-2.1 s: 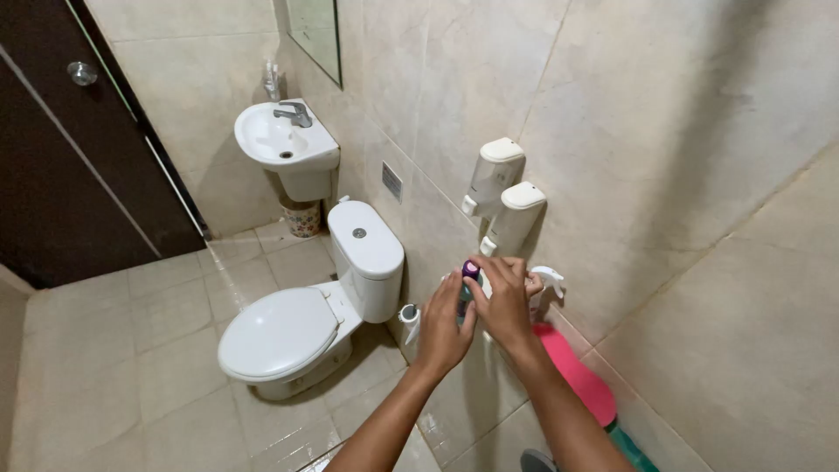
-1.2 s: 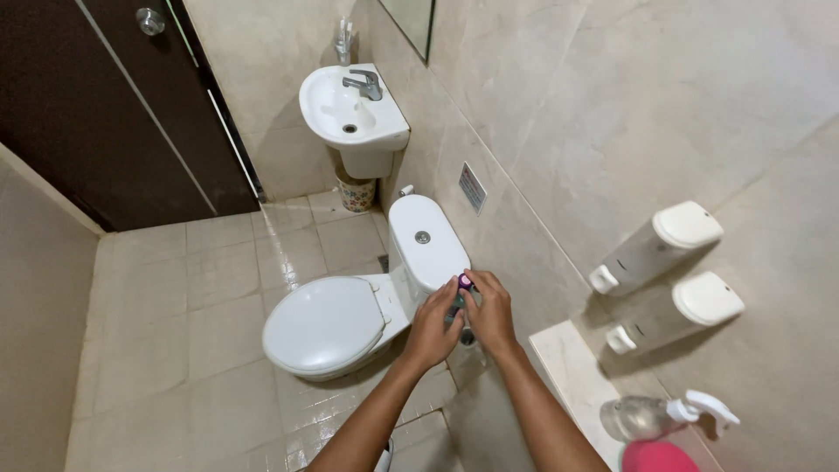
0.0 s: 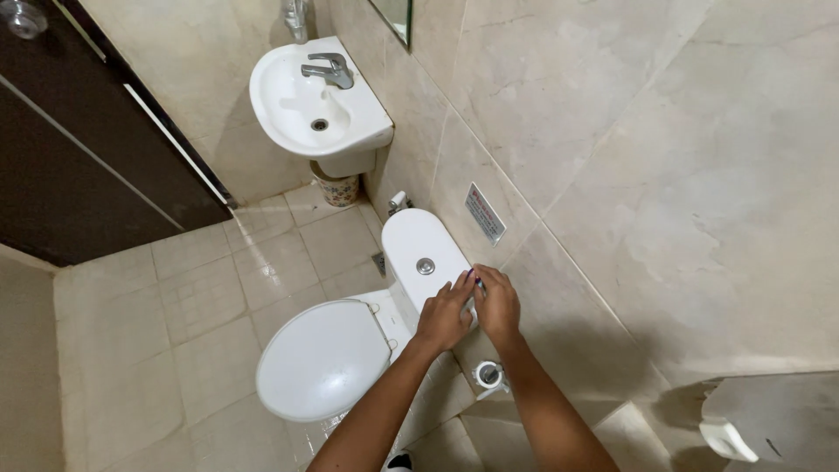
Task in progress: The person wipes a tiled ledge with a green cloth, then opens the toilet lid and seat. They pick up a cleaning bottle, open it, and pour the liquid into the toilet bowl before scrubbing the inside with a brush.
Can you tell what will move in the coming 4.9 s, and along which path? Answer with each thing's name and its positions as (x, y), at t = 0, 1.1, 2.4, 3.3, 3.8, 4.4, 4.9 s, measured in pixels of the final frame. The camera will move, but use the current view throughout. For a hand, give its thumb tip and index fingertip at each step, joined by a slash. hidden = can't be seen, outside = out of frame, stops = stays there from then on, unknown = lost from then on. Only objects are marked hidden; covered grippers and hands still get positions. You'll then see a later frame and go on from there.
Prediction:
clear spray bottle with white trigger: outside outside outside (480, 400) (432, 259) (415, 227) (411, 227)
left hand: (465, 315)/(472, 272) (554, 460)/(556, 410) outside (481, 393)/(466, 366) (426, 262)/(424, 234) (415, 244)/(411, 210) (416, 240)/(403, 206)
right hand: (476, 286)/(476, 266) outside/(580, 437) outside (497, 399)/(496, 381) (442, 248)/(441, 235) (426, 219)/(423, 208) (419, 230)/(417, 202)

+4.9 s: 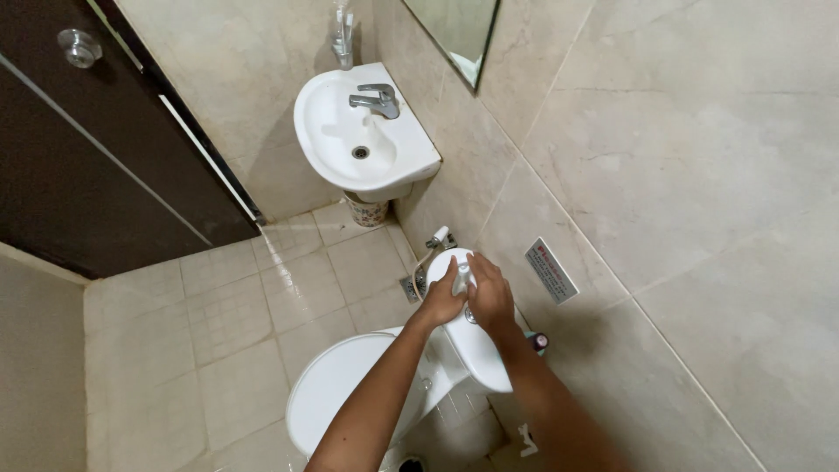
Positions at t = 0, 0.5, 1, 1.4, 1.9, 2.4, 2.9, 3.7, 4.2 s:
clear spray bottle with white trigger: (461, 279) (474, 292) stops
left hand: (466, 292)/(451, 253) (473, 308)/(457, 265) (534, 443)/(516, 389) outside outside outside outside outside outside
right hand: (472, 284)/(471, 254) (482, 328)/(485, 292) (554, 470)/(572, 426) outside outside outside outside outside outside

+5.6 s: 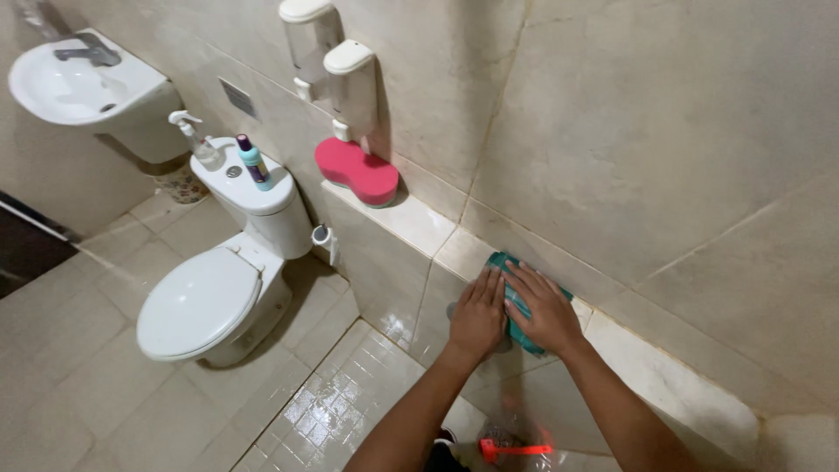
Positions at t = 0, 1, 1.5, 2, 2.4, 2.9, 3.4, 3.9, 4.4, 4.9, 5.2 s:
green plaid cloth: (526, 303) (500, 295) (476, 274) (429, 243) (413, 232) (462, 258) (468, 269) (417, 240) (421, 244) (497, 293) (504, 291)
left hand: (504, 306)/(500, 275) (477, 295)/(462, 266) (456, 278)/(443, 249) (411, 244)/(398, 219) (394, 230)/(379, 208) (446, 262)/(433, 236) (449, 271)/(437, 244) (396, 237)/(382, 214) (400, 244)/(390, 220) (481, 302)/(474, 271) (485, 300)/(485, 271)
right hand: (508, 304)/(506, 271) (479, 291)/(464, 260) (458, 270)/(445, 243) (413, 236)/(404, 214) (396, 221)/(388, 205) (449, 258)/(437, 232) (451, 264)/(443, 238) (398, 230)/(389, 207) (403, 239)/(398, 213) (487, 293)/(478, 265) (491, 298)/(494, 269)

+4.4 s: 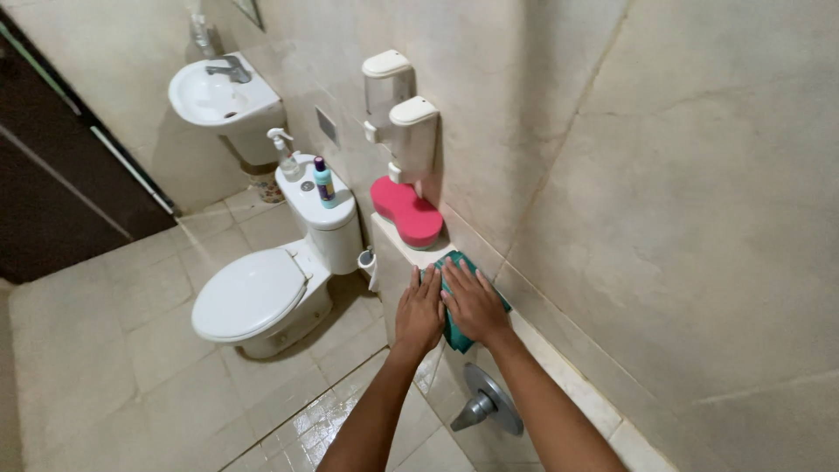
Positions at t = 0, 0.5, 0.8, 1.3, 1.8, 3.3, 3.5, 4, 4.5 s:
green plaid cloth: (464, 300) (534, 382) (543, 383) (501, 333) (462, 290) (576, 415) (567, 403) (486, 307) (469, 286)
left hand: (441, 297)/(437, 270) (507, 386)/(508, 350) (512, 385)/(520, 353) (469, 339)/(475, 308) (436, 290)/(437, 262) (539, 417)/(550, 386) (529, 406)/(541, 375) (453, 315)/(457, 286) (440, 295)/(442, 268)
right hand: (444, 294)/(446, 267) (515, 378)/(514, 343) (520, 384)/(531, 352) (474, 334)/(482, 304) (438, 283)/(444, 258) (554, 411)/(563, 376) (544, 400)/(554, 366) (457, 308)/(467, 282) (442, 287)/(451, 263)

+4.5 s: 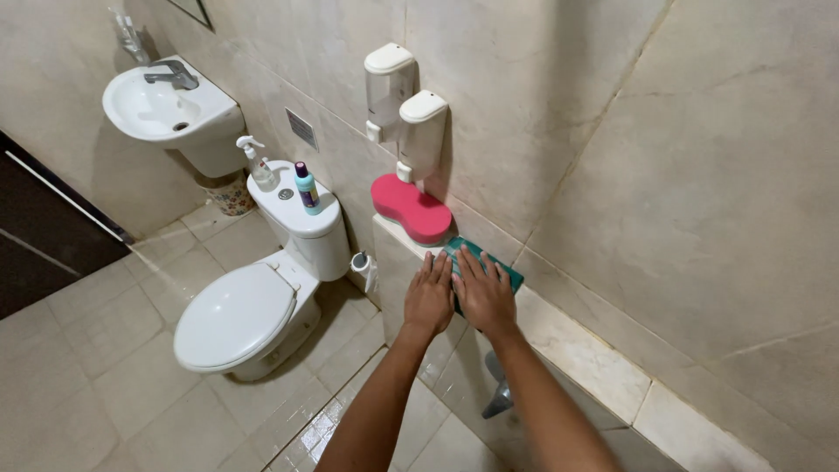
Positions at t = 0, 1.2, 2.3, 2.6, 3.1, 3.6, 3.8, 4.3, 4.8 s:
green plaid cloth: (480, 273) (621, 396) (623, 408) (619, 415) (609, 411) (665, 448) outside outside outside
left hand: (450, 286)/(447, 258) (586, 410)/(596, 371) (594, 402)/(611, 368) (574, 400)/(605, 378) (568, 402)/(599, 381) (623, 439)/(649, 413) outside/(706, 454) outside outside/(719, 455)
right hand: (455, 278)/(459, 252) (607, 395)/(611, 364) (600, 400)/(624, 382) (597, 398)/(650, 412) (596, 397)/(652, 411) (651, 431)/(709, 443) outside outside outside

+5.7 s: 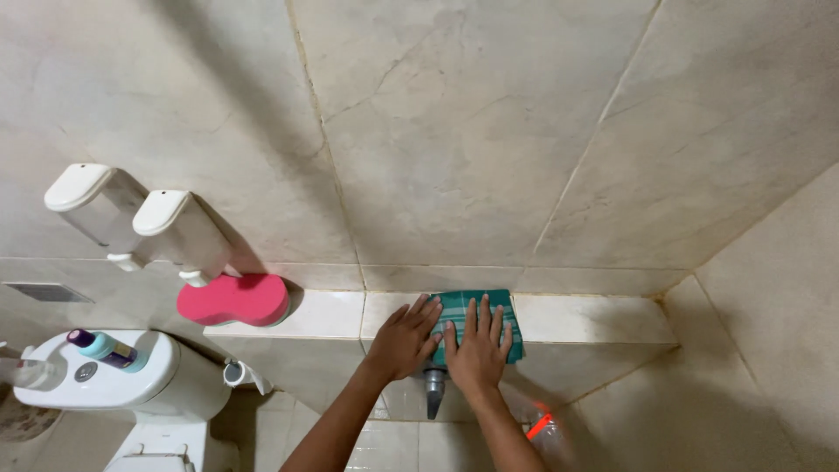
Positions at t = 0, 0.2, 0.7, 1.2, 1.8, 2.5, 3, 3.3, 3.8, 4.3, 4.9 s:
green plaid cloth: (473, 328) (467, 327) (536, 333) (611, 334) (615, 330) (496, 331) (436, 339) (446, 333) (380, 316) (334, 311) (411, 314)
left hand: (438, 337)/(439, 307) (437, 336)/(430, 303) (509, 342)/(503, 310) (590, 340)/(583, 308) (604, 348)/(603, 319) (474, 343)/(477, 315) (416, 349)/(412, 323) (425, 374)/(416, 333) (359, 352)/(346, 319) (310, 343)/(299, 314) (397, 353)/(383, 318)
right hand: (449, 325)/(475, 300) (451, 327)/(482, 303) (526, 333)/(559, 310) (606, 335)/(638, 310) (613, 331)/(640, 308) (479, 334)/(497, 306) (428, 351)/(431, 313) (440, 355)/(424, 318) (368, 346)/(357, 309) (317, 339)/(306, 301) (403, 344)/(394, 305)

